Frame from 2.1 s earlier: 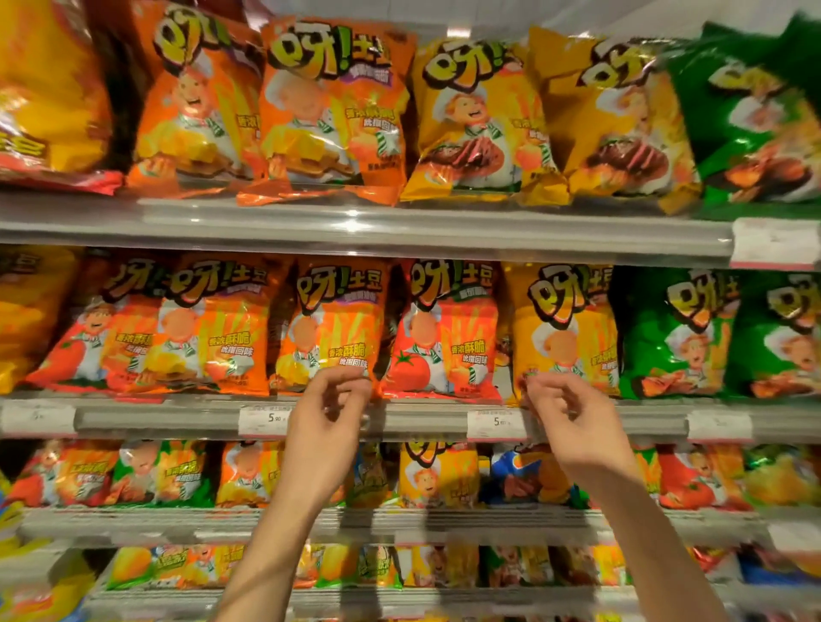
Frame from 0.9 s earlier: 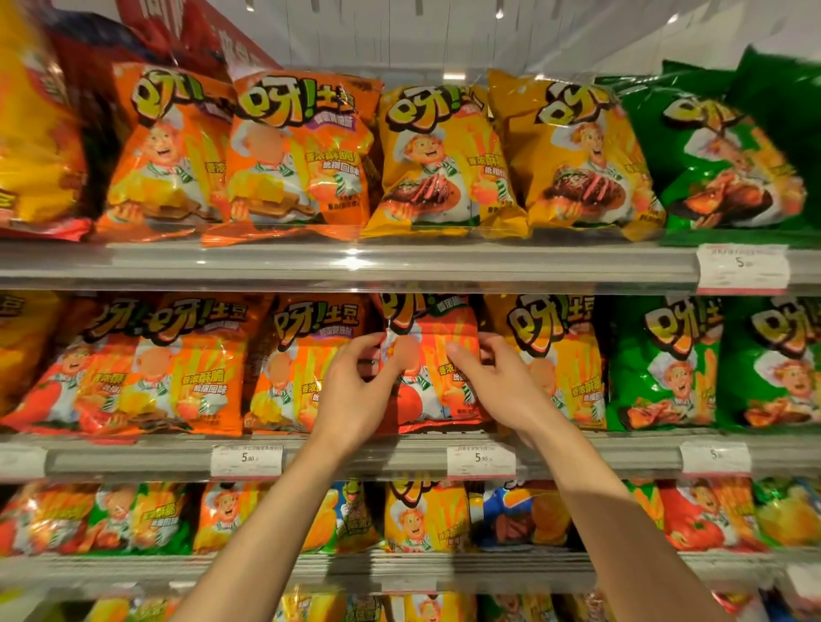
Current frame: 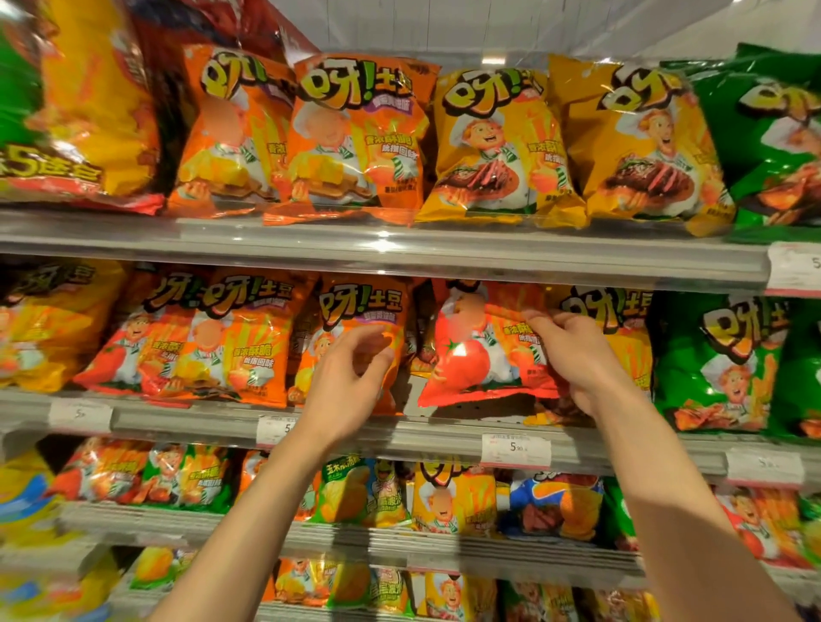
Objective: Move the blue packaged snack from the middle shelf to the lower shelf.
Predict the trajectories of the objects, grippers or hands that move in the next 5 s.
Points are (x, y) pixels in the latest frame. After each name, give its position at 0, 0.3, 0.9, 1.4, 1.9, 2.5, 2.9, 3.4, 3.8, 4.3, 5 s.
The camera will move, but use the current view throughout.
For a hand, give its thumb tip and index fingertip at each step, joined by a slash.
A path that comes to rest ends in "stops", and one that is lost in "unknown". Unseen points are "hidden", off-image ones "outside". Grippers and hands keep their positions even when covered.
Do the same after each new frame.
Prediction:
red tomato-flavor snack bag: (490, 341) (460, 373) (367, 431) (189, 427) (47, 368) outside outside (2, 332) (74, 325) (79, 319) (58, 322)
yellow steak-flavor snack bag: (54, 323) (54, 323) (54, 323) (54, 323) (54, 323) (94, 324) (89, 319) (138, 336) (147, 346) (145, 350) (122, 356)
left hand: (388, 347)/(386, 326) (366, 360)/(365, 337) (178, 459)/(184, 438) (13, 441)/(28, 423) outside/(5, 338) outside outside outside outside/(7, 292) (2, 298)/(20, 287) outside
right hand: (524, 314)/(516, 319) (497, 360)/(491, 362) (401, 454)/(392, 461) (188, 453)/(194, 455) (53, 366)/(73, 369) (25, 319)/(79, 332) (19, 315)/(107, 308) (91, 320)/(163, 316) (104, 345)/(186, 327) (105, 350)/(184, 334) (82, 367)/(157, 347)

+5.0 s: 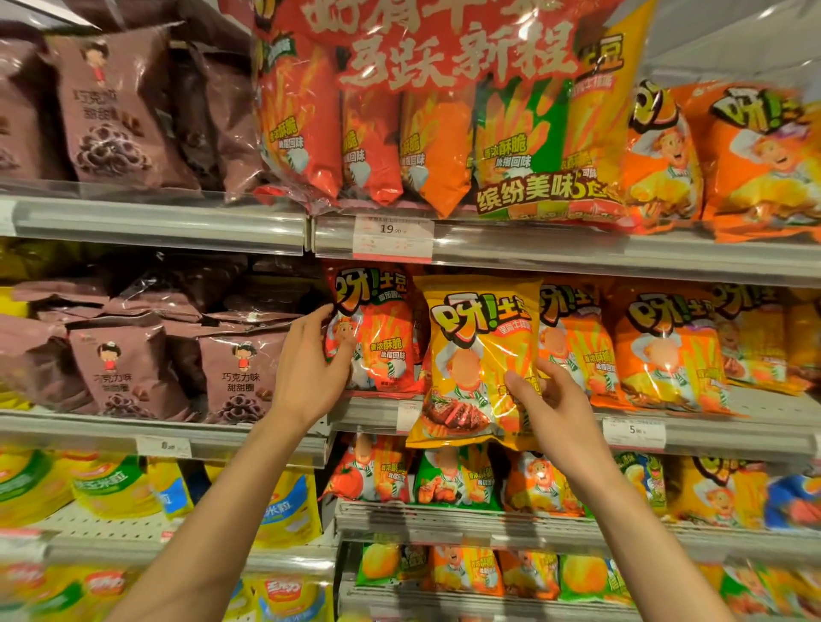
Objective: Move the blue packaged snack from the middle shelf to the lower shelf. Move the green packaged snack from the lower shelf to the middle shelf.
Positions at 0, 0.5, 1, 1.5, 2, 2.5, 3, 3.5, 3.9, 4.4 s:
yellow steak-flavor snack bag: (476, 362) (533, 417) (681, 420) (804, 378) (752, 349) (775, 351) stops
left hand: (350, 334)/(329, 306) (375, 444)/(371, 430) (536, 452)/(528, 439) (712, 403)/(689, 384) (729, 395)/(676, 338) (729, 390)/(675, 337) (724, 402)/(688, 365) (662, 529)/(655, 514) (533, 561)/(532, 548) (415, 504)/(415, 497)
right hand: (511, 373)/(533, 353) (577, 447)/(585, 421) (774, 459)/(747, 425) outside outside (775, 387)/(801, 339) (820, 416)/(819, 368) (763, 548)/(755, 547) (653, 559)/(647, 560) (516, 518)/(510, 515)

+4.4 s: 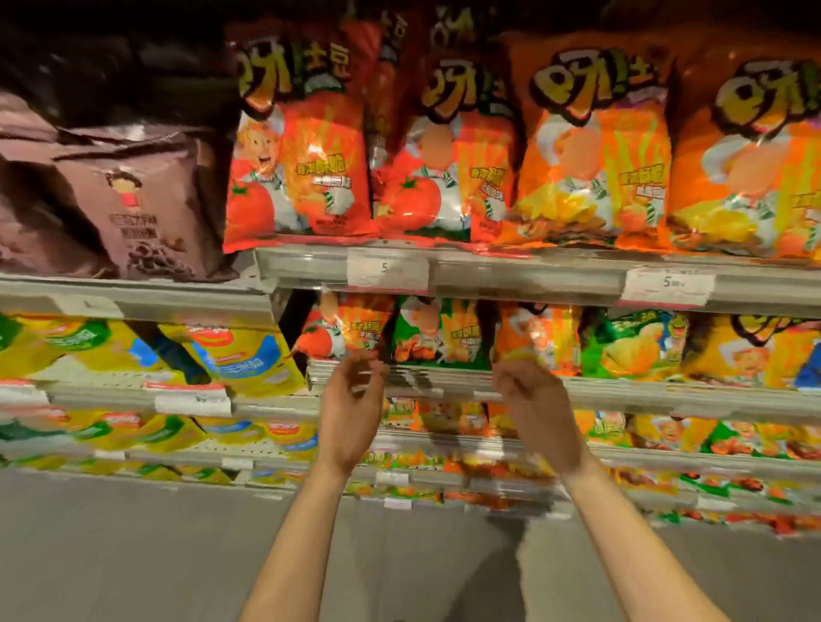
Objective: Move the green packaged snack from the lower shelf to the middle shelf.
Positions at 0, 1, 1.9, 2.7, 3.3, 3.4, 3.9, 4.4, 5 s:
green potato-stick snack bag: (439, 332) (432, 333) (440, 368) (680, 471) outside outside outside outside outside
left hand: (381, 366)/(380, 358) (404, 334)/(395, 315) (390, 373)/(385, 354) (543, 436)/(544, 424) outside outside outside outside outside
right hand: (498, 379)/(491, 376) (457, 324)/(465, 320) (441, 361)/(452, 356) (685, 496)/(689, 479) outside outside outside outside outside

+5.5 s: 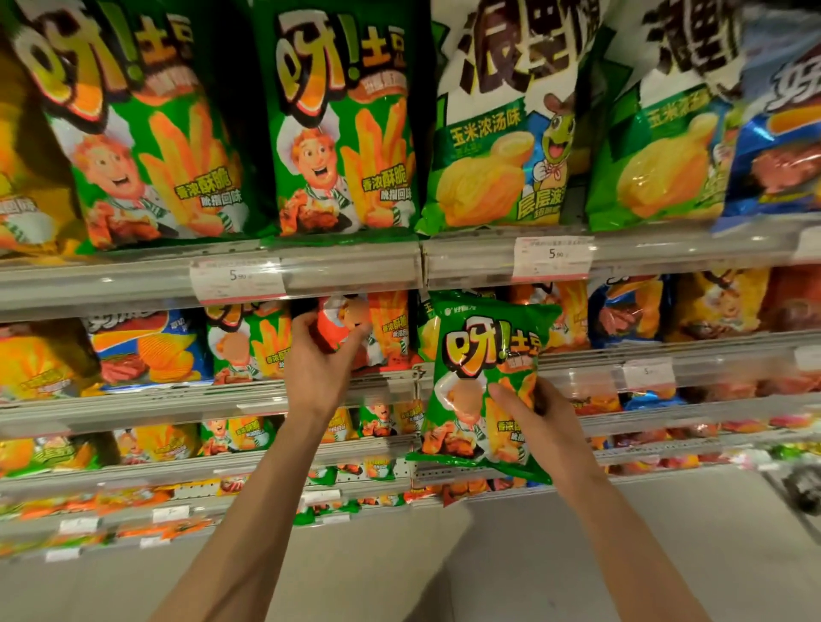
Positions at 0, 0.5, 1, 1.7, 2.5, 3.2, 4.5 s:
green potato-stick snack bag: (484, 382) (461, 376) (364, 335) (361, 331) (359, 331) (359, 331) hidden
red tomato-flavor snack bag: (366, 331) (320, 357) (225, 367) (220, 366) (207, 385) outside outside
left hand: (365, 323)/(324, 317) (305, 360)/(293, 348) (199, 383)/(188, 366) (196, 379)/(181, 365) (189, 414)/(169, 401) outside outside
right hand: (494, 386)/(501, 379) (472, 373)/(477, 368) (377, 306)/(388, 313) (367, 313)/(383, 315) (387, 349)/(403, 329) (133, 489)/(111, 508) outside

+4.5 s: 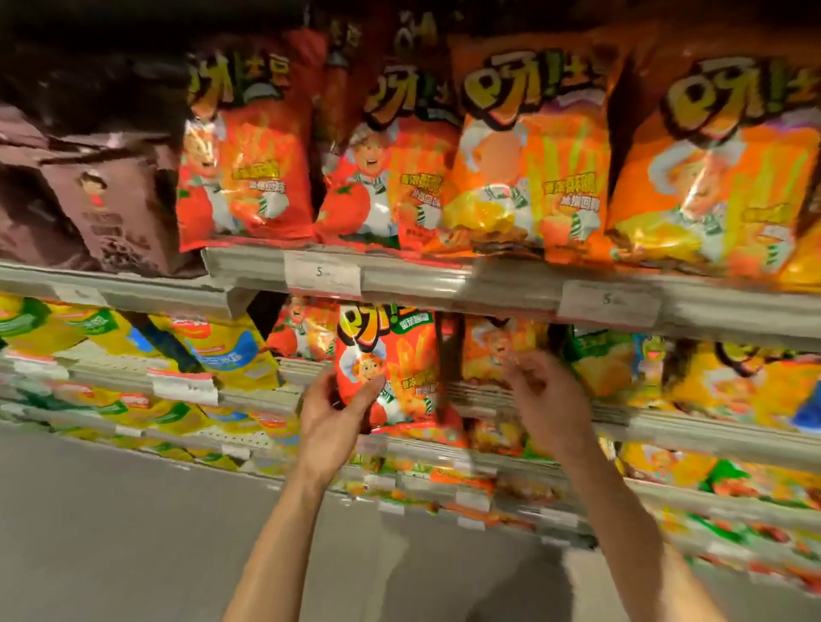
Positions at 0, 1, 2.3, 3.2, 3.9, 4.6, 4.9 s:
red tomato-flavor snack bag: (393, 369) (410, 339) (396, 336) stops
white and green corn chip bag: (616, 363) (616, 363) (605, 368) (602, 368) (617, 391) outside outside
left hand: (381, 379)/(367, 371) (395, 339)/(379, 329) (500, 352)/(476, 316) (509, 351)/(477, 320) (487, 357)/(471, 332) (624, 510)/(629, 499) outside
right hand: (508, 370)/(512, 365) (508, 370)/(522, 340) (614, 366)/(629, 366) (616, 335)/(624, 320) (624, 376)/(638, 366) outside outside

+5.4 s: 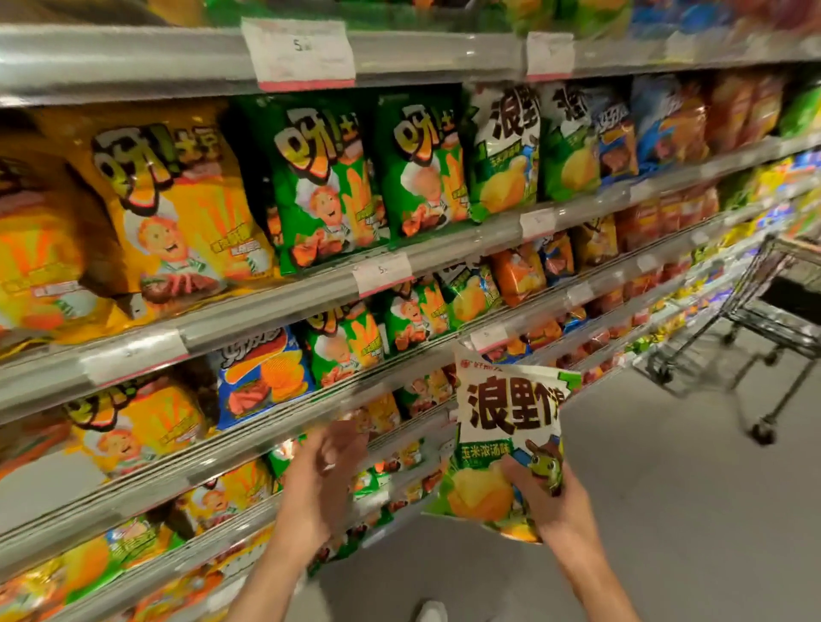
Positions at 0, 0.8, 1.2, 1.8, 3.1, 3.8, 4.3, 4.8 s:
white and green corn chip bag: (507, 442) (587, 301) (613, 285) (615, 280) (524, 271) stops
orange potato-stick snack bag: (518, 273) (518, 273) (518, 273) (538, 262) (507, 285) (506, 290) (504, 317) (410, 415)
left hand: (361, 440)/(356, 430) (489, 305)/(486, 299) (527, 271)/(519, 266) (548, 256)/(527, 263) (516, 288)/(491, 286) (517, 295)/(489, 290) (530, 334)/(493, 328) (447, 450)/(399, 440)
right hand: (504, 463)/(511, 445) (586, 314)/(589, 311) (618, 296)/(614, 294) (624, 284)/(615, 284) (528, 255)/(529, 244) (547, 264)/(544, 256) (556, 307)/(557, 305) (490, 380)/(491, 381)

